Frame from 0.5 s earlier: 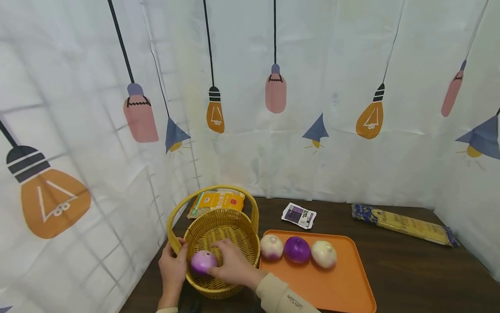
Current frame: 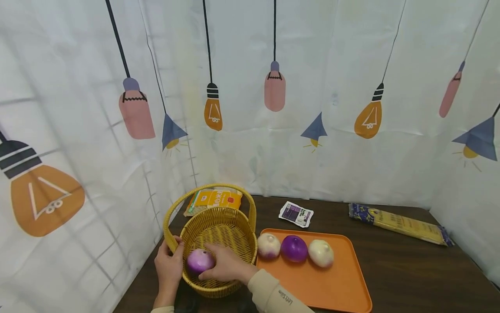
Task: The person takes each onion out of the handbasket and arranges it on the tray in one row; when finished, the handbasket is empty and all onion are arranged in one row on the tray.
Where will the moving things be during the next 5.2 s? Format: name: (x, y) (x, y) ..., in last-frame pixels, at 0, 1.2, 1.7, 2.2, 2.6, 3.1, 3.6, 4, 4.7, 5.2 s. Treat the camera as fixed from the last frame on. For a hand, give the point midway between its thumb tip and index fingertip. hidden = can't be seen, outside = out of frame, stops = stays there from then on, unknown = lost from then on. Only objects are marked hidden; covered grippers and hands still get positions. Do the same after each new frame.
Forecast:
purple onion: (201, 262) (203, 272) (214, 257) (226, 250) (240, 248) (260, 249) (288, 252) (308, 254) (339, 251) (351, 253)
right hand: (191, 265) (193, 276) (198, 262) (213, 252) (226, 249) (247, 250) (276, 253) (299, 255) (336, 250) (345, 252)

